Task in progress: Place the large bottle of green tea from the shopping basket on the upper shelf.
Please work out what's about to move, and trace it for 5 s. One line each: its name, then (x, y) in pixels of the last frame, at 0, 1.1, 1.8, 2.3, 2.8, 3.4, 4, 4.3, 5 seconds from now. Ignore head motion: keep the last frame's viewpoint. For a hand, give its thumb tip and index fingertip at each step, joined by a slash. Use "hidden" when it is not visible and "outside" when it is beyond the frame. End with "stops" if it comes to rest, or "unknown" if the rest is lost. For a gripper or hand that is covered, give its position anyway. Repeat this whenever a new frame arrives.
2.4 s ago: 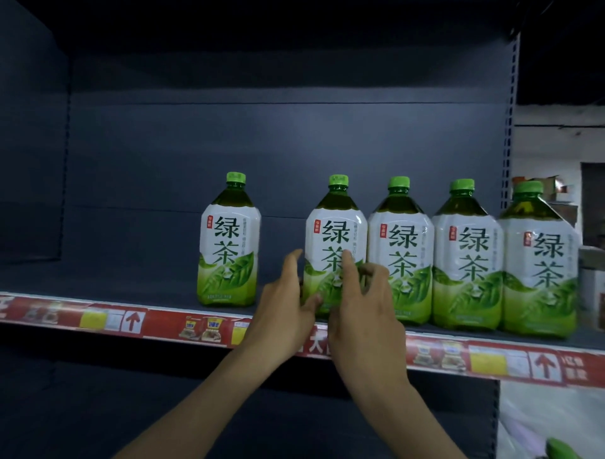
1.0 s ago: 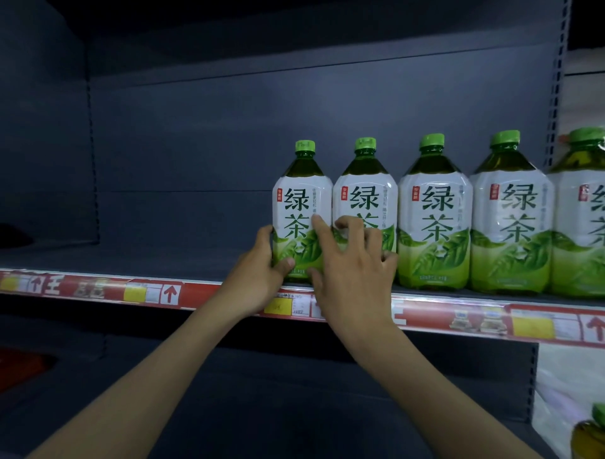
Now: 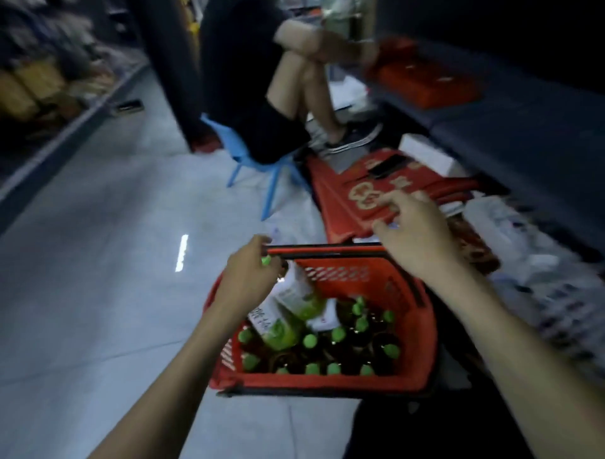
large green tea bottle: (297, 290) (292, 275) (355, 244) outside hidden hidden hidden hidden hidden
left hand: (279, 258)/(281, 244) (309, 277)/(279, 273) (348, 251)/(335, 208) outside unknown
right hand: (377, 223)/(374, 205) (317, 305)/(306, 279) (345, 271)/(352, 242) outside unknown

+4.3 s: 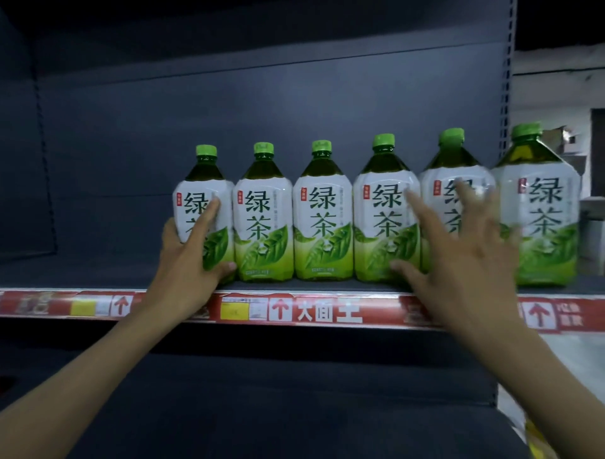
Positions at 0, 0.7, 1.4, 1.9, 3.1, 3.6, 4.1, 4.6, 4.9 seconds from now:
large green tea bottle: hidden hidden hidden hidden outside (79, 228) (115, 221) (145, 221) (150, 221)
left hand: (232, 263)/(213, 194) (58, 375)/(66, 313) unknown
right hand: (389, 261)/(416, 186) (186, 371)/(192, 320) unknown

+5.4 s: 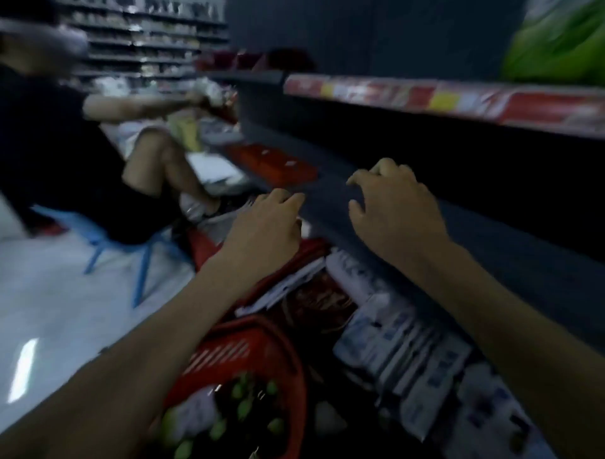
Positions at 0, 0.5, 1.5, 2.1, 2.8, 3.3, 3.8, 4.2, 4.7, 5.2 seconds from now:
large green tea bottle: (197, 414) (191, 416) (199, 377) (193, 310) (360, 43) outside outside (488, 2) outside outside
left hand: (290, 222)/(305, 194) (151, 416)/(161, 403) (196, 384)/(192, 359) (186, 334)/(172, 294) (348, 57)/(342, 10) (458, 1)/outside (453, 54)/outside (460, 52)/outside (476, 49)/outside (487, 54)/outside
right hand: (353, 192)/(354, 176) (213, 396)/(209, 397) (209, 355)/(213, 341) (200, 328)/(211, 281) (374, 73)/outside (477, 20)/outside (503, 62)/outside (575, 30)/outside outside outside

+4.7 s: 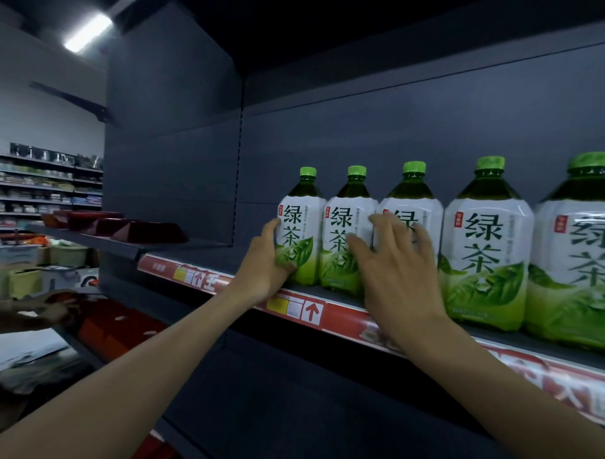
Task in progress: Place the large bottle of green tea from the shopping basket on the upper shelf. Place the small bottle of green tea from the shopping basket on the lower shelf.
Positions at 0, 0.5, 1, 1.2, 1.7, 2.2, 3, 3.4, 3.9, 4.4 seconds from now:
left hand: (295, 262)/(280, 217) (301, 272)/(299, 229) outside unknown
right hand: (378, 288)/(357, 237) (394, 292)/(376, 245) outside outside outside outside outside outside outside outside

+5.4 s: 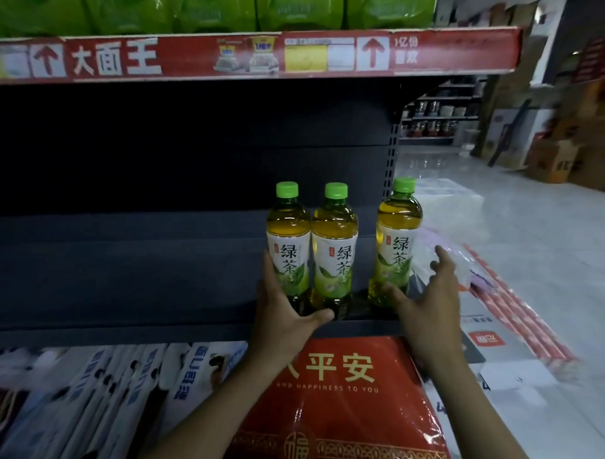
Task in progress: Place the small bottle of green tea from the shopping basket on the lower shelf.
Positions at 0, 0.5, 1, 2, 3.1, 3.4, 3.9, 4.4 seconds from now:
small green tea bottle: (288, 250) (300, 244) (303, 241) hidden hidden hidden hidden hidden
small green tea bottle: (334, 252) (343, 246) (346, 242) hidden hidden hidden hidden hidden
left hand: (334, 313)/(274, 247) (343, 300)/(281, 243) (315, 289)/(293, 254) outside outside outside outside outside
right hand: (385, 286)/(435, 246) (377, 292)/(399, 260) (341, 294)/(368, 265) outside outside outside outside outside

